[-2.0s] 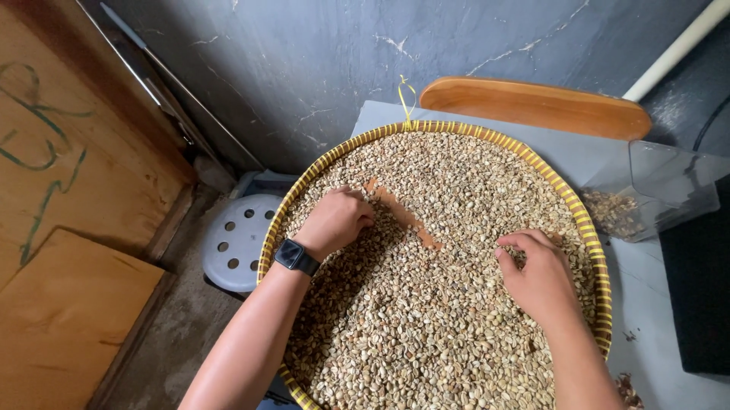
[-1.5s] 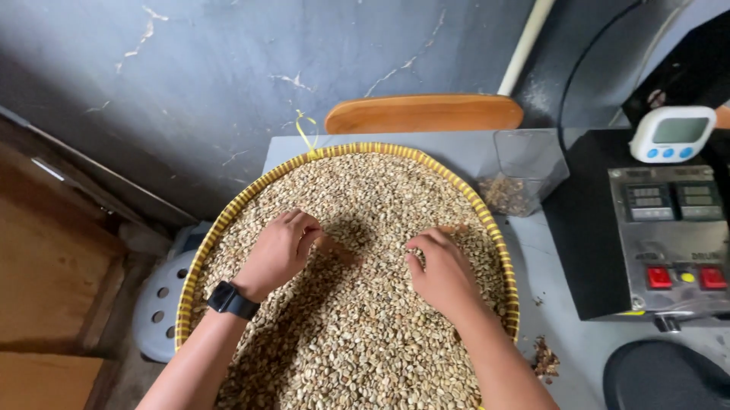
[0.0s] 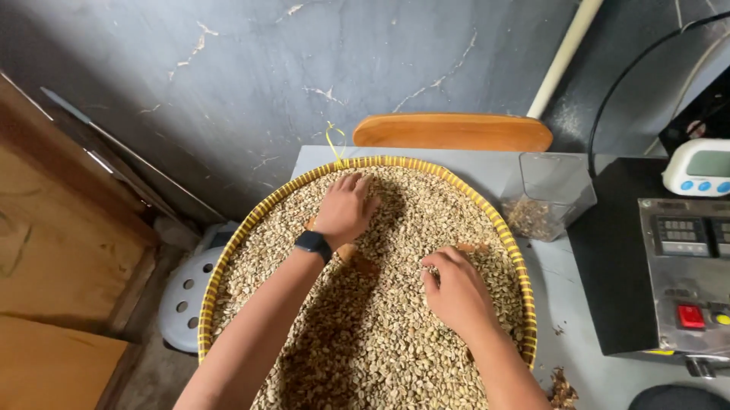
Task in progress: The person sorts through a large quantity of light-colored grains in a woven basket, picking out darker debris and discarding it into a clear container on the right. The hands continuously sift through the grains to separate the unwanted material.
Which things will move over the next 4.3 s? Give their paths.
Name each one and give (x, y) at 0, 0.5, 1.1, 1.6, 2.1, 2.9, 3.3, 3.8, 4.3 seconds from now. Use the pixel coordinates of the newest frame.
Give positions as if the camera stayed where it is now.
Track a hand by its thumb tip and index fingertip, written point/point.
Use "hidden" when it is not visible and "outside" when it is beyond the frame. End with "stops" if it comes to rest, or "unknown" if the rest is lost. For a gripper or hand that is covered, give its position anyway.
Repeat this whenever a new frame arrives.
left hand: (379, 200)/(371, 177) (389, 336)/(403, 273) outside/(346, 327) (356, 339)/(356, 299) (323, 267)/(327, 265) (328, 275)/(330, 270) (328, 270)/(326, 275) (330, 271)/(329, 273) (338, 276)/(342, 274)

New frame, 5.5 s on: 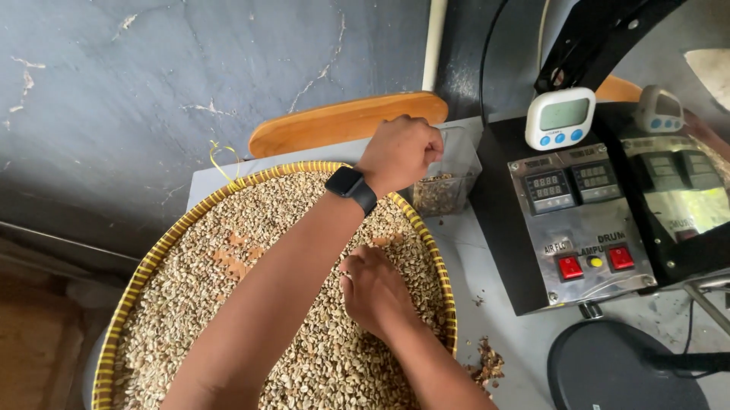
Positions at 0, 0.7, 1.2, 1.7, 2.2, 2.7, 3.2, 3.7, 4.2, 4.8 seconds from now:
left hand: (436, 150)/(431, 156) (437, 162)/(436, 155) (418, 148)/(426, 139) (290, 269)/(275, 234) outside/(319, 375) (268, 390)/(273, 315) (250, 289)/(235, 250) (222, 284)/(222, 263) (249, 324)/(249, 320) (270, 349)/(272, 340)
right hand: (343, 280)/(342, 273) (342, 282)/(340, 275) (342, 283)/(340, 276) (338, 299)/(335, 297) (333, 302)/(333, 302) (336, 306)/(335, 303) (344, 304)/(344, 298) (346, 303)/(345, 298) (342, 300)/(338, 292) (342, 299)/(338, 291)

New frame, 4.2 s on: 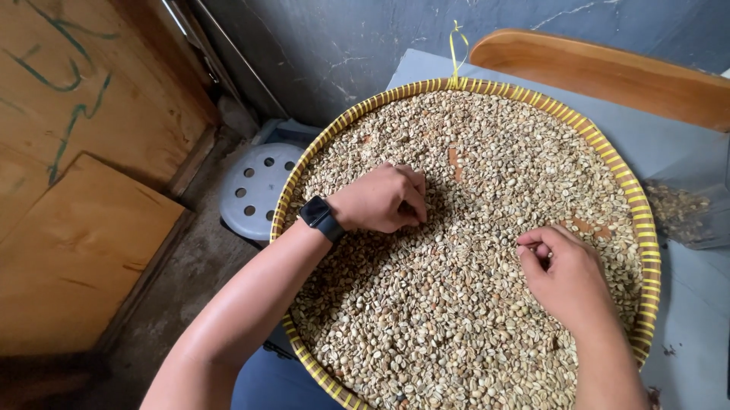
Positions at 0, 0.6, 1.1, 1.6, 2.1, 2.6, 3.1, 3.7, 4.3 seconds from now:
left hand: (421, 225)/(424, 222) (434, 259)/(439, 252) (446, 223)/(434, 221) (402, 160)/(396, 155) (408, 171)/(401, 164) (410, 173)/(404, 167) (409, 173)/(403, 166) (412, 174)/(408, 169) (414, 178)/(410, 173)
right hand: (520, 257)/(516, 247) (520, 257)/(516, 247) (518, 260)/(515, 253) (516, 256)/(512, 250) (461, 248)/(456, 236) (464, 246)/(460, 239) (475, 241)/(474, 238) (502, 229)/(503, 225) (523, 229)/(530, 227)

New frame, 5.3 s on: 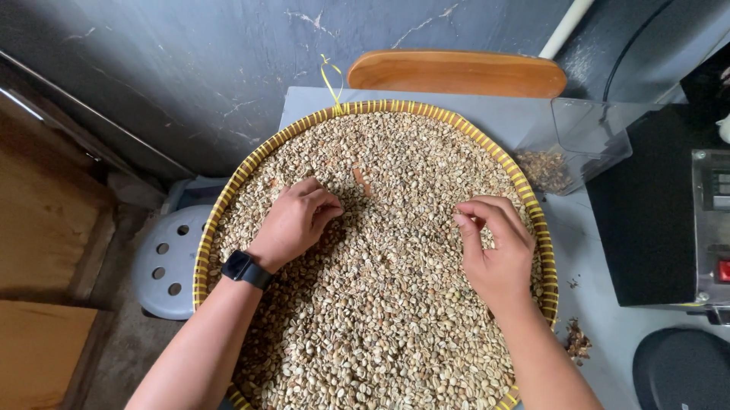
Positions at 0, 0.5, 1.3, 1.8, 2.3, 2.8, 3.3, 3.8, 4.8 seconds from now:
pinch of defective beans: (341, 210) (500, 135) hidden hidden hidden hidden hidden hidden hidden
left hand: (338, 212)/(336, 208) (523, 144)/(514, 139) (381, 216)/(354, 175) (452, 406)/(454, 317) (393, 271)/(397, 219) (275, 194)/(287, 191) (288, 196)/(288, 194) (293, 195)/(291, 193) (296, 196)/(294, 194)
right hand: (462, 212)/(456, 208) (452, 226)/(450, 222) (443, 234)/(446, 237) (430, 240)/(432, 242) (442, 247)/(441, 241) (429, 256)/(430, 252) (286, 282)/(276, 276) (290, 276)/(287, 276) (292, 273)/(286, 272)

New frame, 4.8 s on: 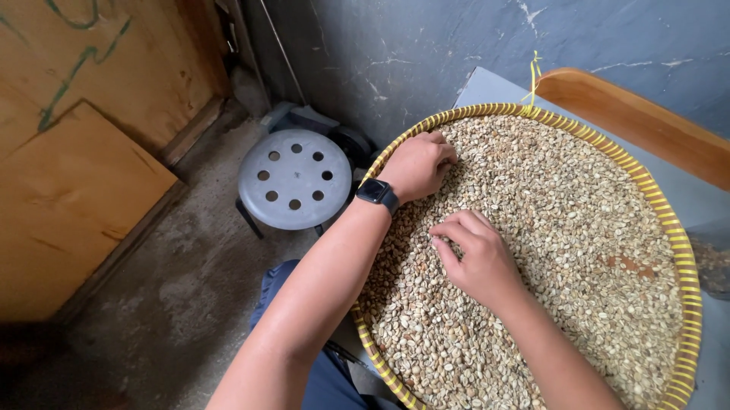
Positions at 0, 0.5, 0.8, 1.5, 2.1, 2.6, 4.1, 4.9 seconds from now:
small dark bean bits: hidden hidden (448, 239) hidden hidden (434, 241) (602, 207) hidden
right hand: (438, 238)/(432, 235) (440, 237)/(440, 239) (446, 243)/(445, 244) (435, 245)/(427, 248) (437, 243)/(432, 239) (445, 244)/(436, 247) (602, 212)/(619, 189) outside

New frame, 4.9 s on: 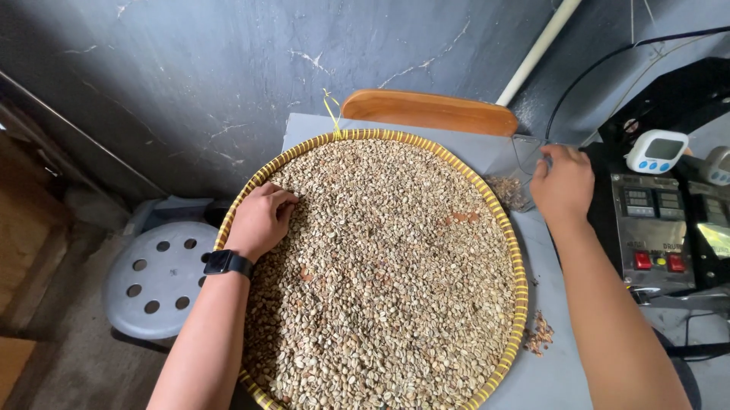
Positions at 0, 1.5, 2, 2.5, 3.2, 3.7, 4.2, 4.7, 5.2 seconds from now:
small defective bean: hidden hidden (392, 219) (420, 228) (411, 230) (501, 183) hidden hidden hidden
left hand: (289, 206)/(297, 199) (292, 207)/(296, 203) (388, 227)/(394, 224) (416, 235)/(422, 224) (412, 236)/(420, 232) (355, 226)/(350, 205) (355, 232)/(355, 224) stops
right hand: (543, 163)/(544, 151) (425, 224)/(419, 222) (420, 235)/(418, 230) (424, 233)/(425, 226) (413, 240)/(415, 230) (500, 186)/(503, 182) (548, 168)/(544, 163) (418, 190)/(402, 186) (413, 192)/(408, 190)

